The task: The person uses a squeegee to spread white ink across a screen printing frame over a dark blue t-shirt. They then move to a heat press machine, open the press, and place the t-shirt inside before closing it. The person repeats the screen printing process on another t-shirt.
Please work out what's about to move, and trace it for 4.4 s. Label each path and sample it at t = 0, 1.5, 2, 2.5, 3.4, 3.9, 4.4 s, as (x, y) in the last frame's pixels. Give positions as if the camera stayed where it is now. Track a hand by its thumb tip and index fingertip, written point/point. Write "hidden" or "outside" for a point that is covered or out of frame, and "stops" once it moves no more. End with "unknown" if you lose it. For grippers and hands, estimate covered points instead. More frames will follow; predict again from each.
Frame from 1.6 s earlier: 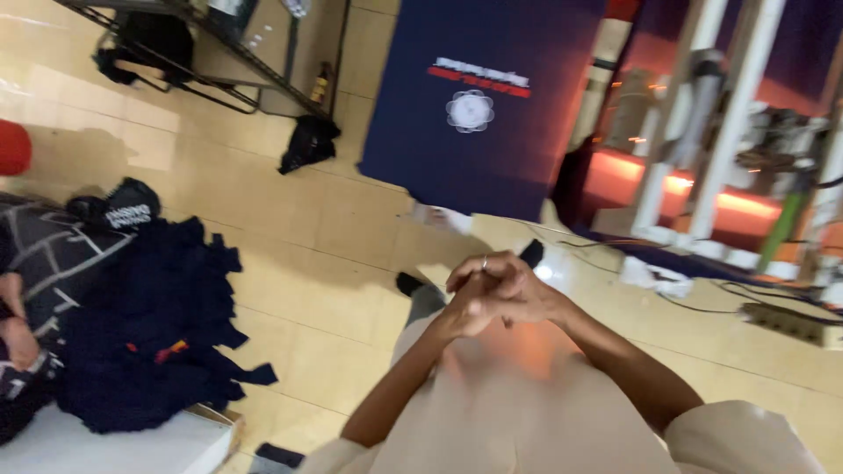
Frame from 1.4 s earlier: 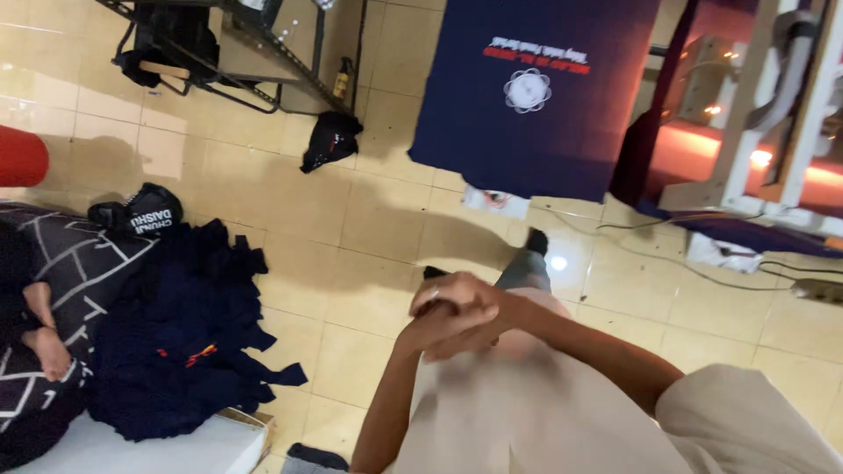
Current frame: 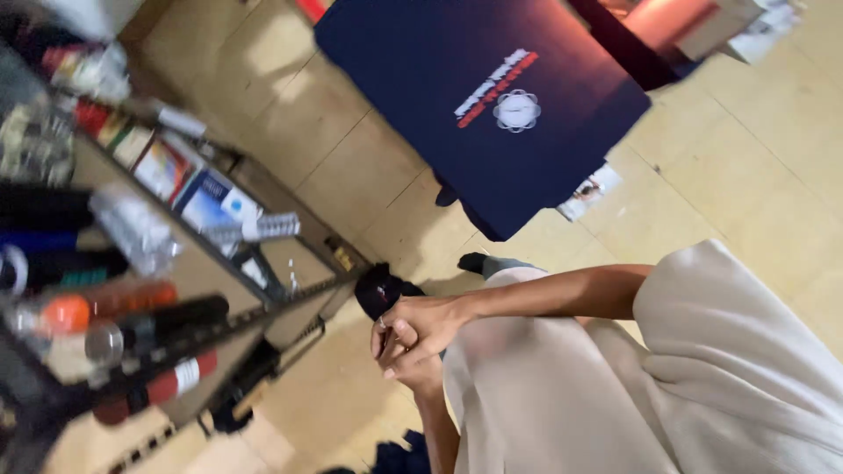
left hand: (452, 342)/(434, 355) (723, 362)/(686, 372) outside outside unknown
right hand: (390, 376)/(379, 359) (687, 365)/(674, 335) (813, 297)/(792, 283) outside outside outside outside

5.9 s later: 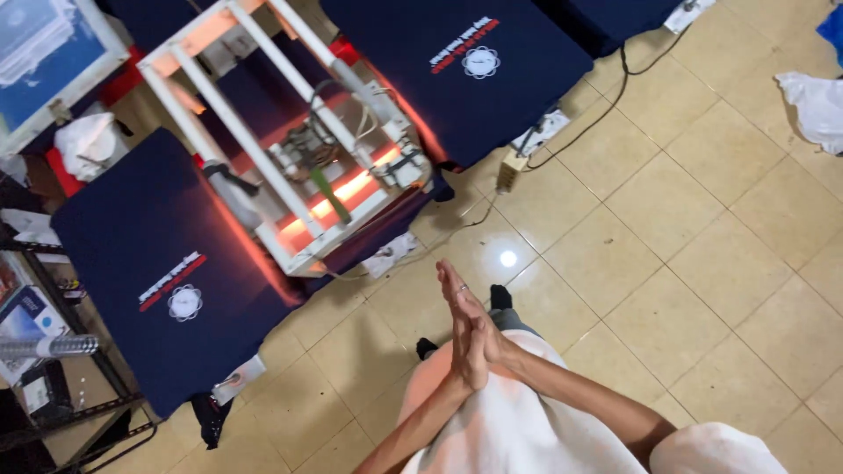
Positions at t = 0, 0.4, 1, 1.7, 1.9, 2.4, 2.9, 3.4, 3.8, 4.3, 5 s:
left hand: (468, 319)/(439, 286) (599, 294)/(608, 261) (629, 279)/(630, 225) (420, 357)/(436, 329) (395, 371)/(384, 346) (316, 408)/(328, 417) (167, 431)/(197, 445) (99, 452)/(124, 468) outside outside outside
right hand: (461, 300)/(447, 266) (529, 273)/(517, 259) (492, 324)/(456, 312) (425, 346)/(396, 359) (390, 355)/(381, 350) (305, 382)/(294, 386) (161, 431)/(189, 443) outside outside outside outside

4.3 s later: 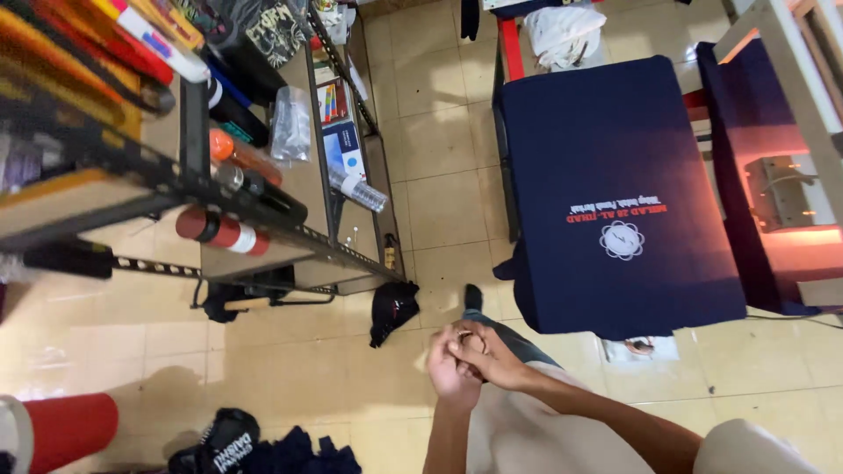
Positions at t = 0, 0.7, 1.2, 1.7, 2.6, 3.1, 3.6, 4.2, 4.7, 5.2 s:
left hand: (448, 328)/(478, 333) (473, 167)/(483, 179) (529, 82)/(554, 102) (513, 35)/(530, 62) (547, 258)/(560, 257) (492, 459)/(495, 458) outside outside outside outside
right hand: (448, 346)/(446, 345) (466, 187)/(459, 198) (513, 134)/(502, 157) (496, 93)/(486, 109) (539, 281)/(548, 283) (514, 468)/outside outside outside outside outside

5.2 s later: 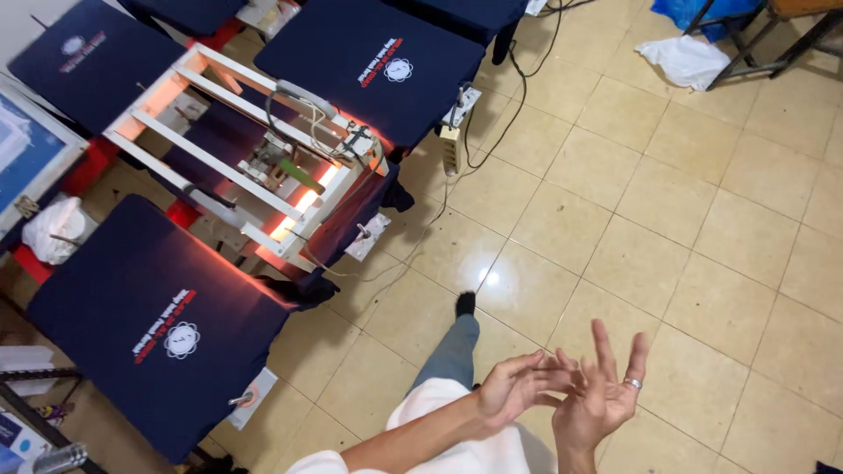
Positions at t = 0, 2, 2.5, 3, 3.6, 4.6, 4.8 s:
left hand: (542, 351)/(574, 365) (477, 49)/(488, 40) (482, 51)/(516, 45) (479, 134)/(488, 125) (490, 331)/(521, 327) (204, 432)/(206, 439) (178, 435)/(173, 442)

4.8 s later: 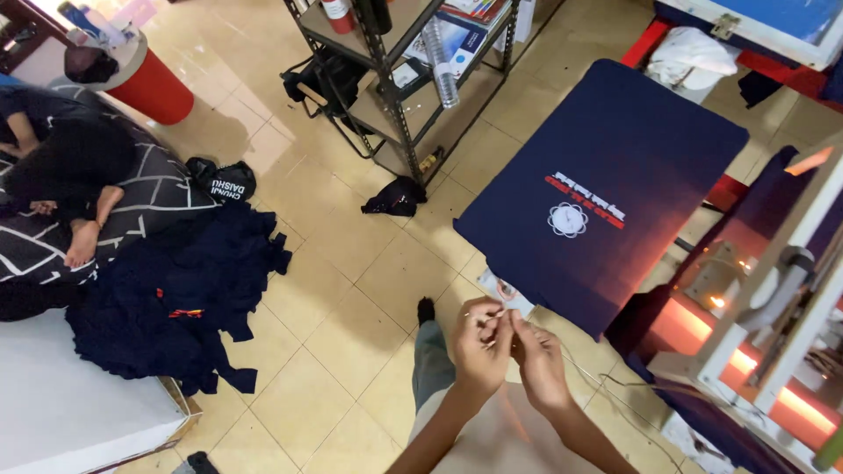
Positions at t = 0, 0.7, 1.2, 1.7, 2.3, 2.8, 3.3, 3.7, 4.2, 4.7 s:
left hand: (505, 314)/(499, 309) (465, 224)/(455, 229) (473, 223)/(480, 257) (525, 312)/(511, 322) outside outside outside outside outside outside
right hand: (515, 315)/(498, 327) (477, 231)/(473, 237) (472, 230)/(489, 224) (507, 321)/(544, 314) outside outside outside outside outside outside

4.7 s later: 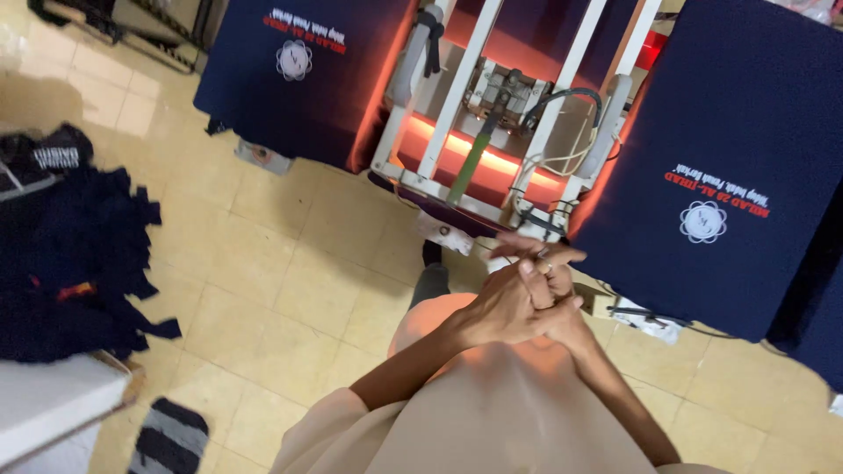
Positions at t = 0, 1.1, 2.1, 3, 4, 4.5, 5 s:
white-framed flash dryer heater: (507, 99) (498, 97) (730, 203) (778, 191) (798, 197) (789, 202) (788, 197)
left hand: (570, 289)/(588, 247) (413, 36)/(421, 52) (620, 163)/(620, 187) (692, 138)/(692, 149) (762, 292)/(736, 265) (739, 303)/(716, 282) (756, 304)/(716, 276)
right hand: (504, 243)/(531, 202) (608, 94)/(594, 116) outside outside (726, 321)/(732, 332) outside outside

